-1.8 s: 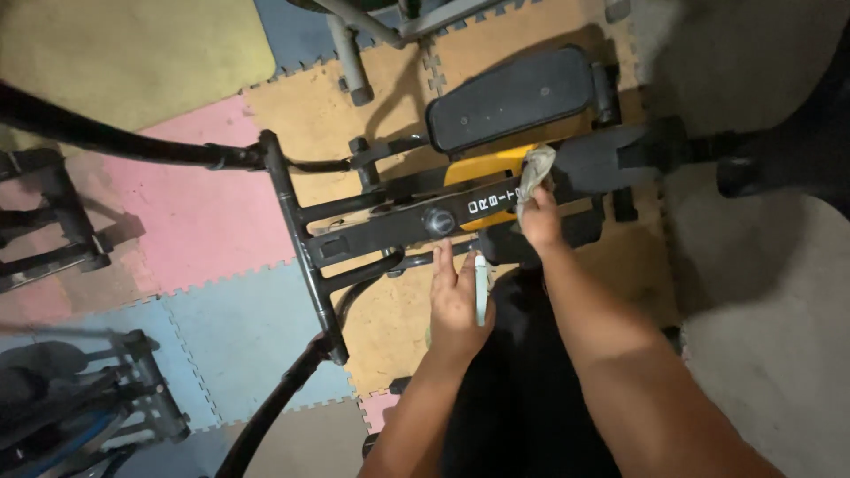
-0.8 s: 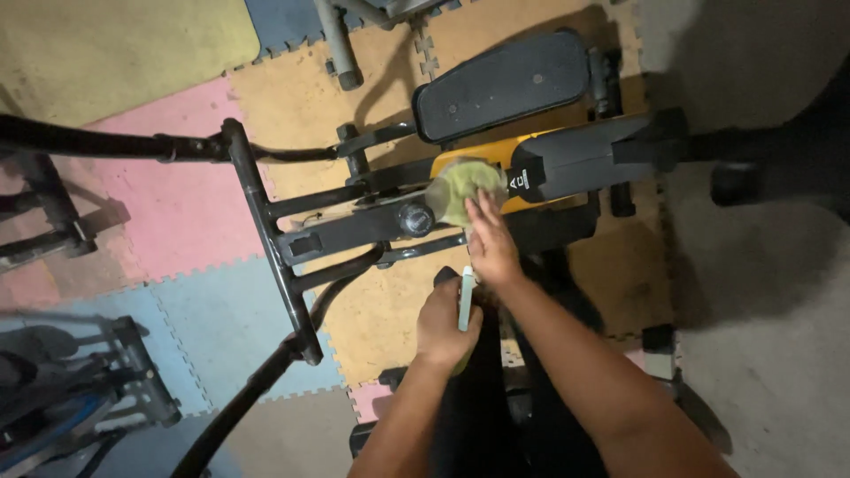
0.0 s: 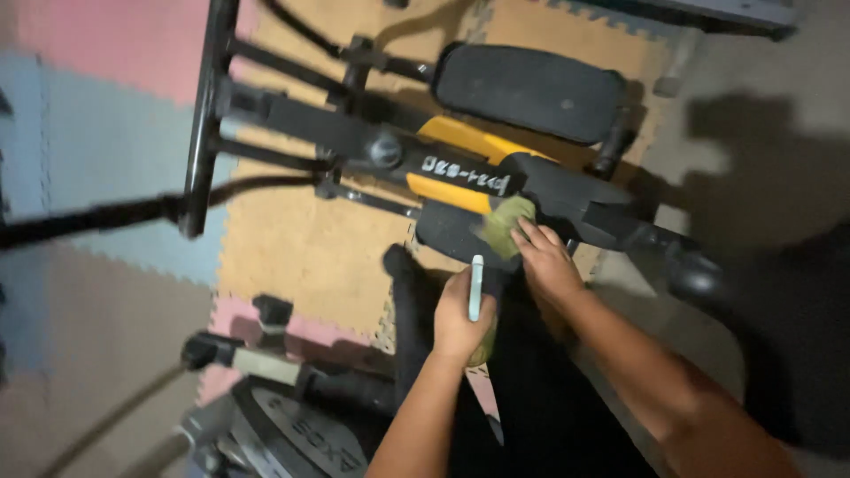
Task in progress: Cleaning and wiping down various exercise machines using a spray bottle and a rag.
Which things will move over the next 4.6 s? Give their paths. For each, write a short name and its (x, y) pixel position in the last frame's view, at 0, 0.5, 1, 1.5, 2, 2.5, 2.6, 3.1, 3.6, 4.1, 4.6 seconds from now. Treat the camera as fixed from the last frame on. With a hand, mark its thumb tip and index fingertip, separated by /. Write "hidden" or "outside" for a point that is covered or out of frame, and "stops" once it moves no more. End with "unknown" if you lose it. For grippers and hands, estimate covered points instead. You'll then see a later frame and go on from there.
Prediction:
green spray bottle with pale blue nozzle: (478, 312) (468, 328) (451, 325) (454, 321) (477, 316) (516, 296) (517, 286) (533, 268) (498, 247) (447, 263) (445, 257)
yellow-green rag: (506, 224) (450, 186) (496, 228) (410, 186) (617, 290) (554, 160) (556, 157) (559, 139) (540, 148) (435, 143) (456, 142)
left hand: (487, 298)/(472, 268) (476, 317)/(459, 287) (459, 313)/(439, 288) (459, 310)/(442, 283) (485, 302)/(472, 272) (525, 284)/(514, 253) (527, 278)/(516, 248) (543, 262)/(531, 230) (509, 241)/(499, 213) (457, 257)/(454, 233) (445, 243)/(444, 229)
right hand: (531, 256)/(514, 232) (466, 228)/(441, 206) (512, 270)/(482, 243) (446, 211)/(407, 193) (595, 289)/(593, 267) (546, 184)/(559, 153) (559, 183)/(566, 152) (545, 165)/(563, 136) (551, 160)/(546, 136) (455, 138)/(457, 136) (491, 144)/(472, 142)

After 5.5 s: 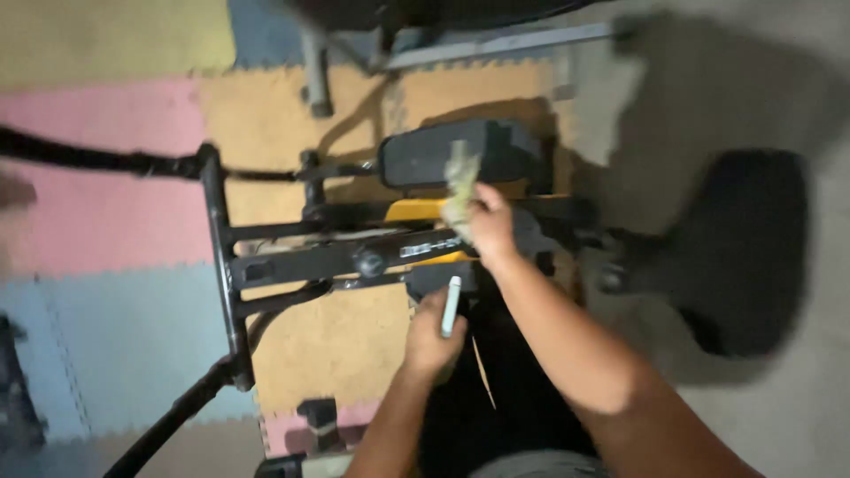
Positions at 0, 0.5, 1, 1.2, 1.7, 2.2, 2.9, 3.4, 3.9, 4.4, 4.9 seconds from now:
green spray bottle with pale blue nozzle: (450, 325) (526, 339) (544, 383) (554, 399) (583, 396) (589, 363) (583, 388) (545, 416) (540, 416) (539, 414) (549, 417)
yellow-green rag: (461, 190) (694, 283) (617, 306) (670, 366) (625, 317) (664, 307) (669, 323) (681, 367) (645, 348) (584, 329) (653, 360)
left hand: (459, 317)/(451, 285) (546, 330)/(549, 289) (568, 372)/(569, 329) (578, 383)/(573, 344) (605, 376)/(600, 330) (621, 345)/(607, 282) (607, 358)/(611, 309) (569, 389)/(562, 341) (562, 388)/(551, 342) (559, 386)/(545, 343) (568, 387)/(558, 345)
right hand: (470, 205)/(472, 187) (651, 325)/(662, 293) (628, 361)/(608, 333) (673, 406)/(656, 376) (639, 360)/(615, 335) (636, 355)/(628, 339) (646, 346)/(627, 307) (643, 391)/(649, 353) (616, 377)/(611, 340) (556, 329)/(562, 291) (619, 387)/(626, 349)

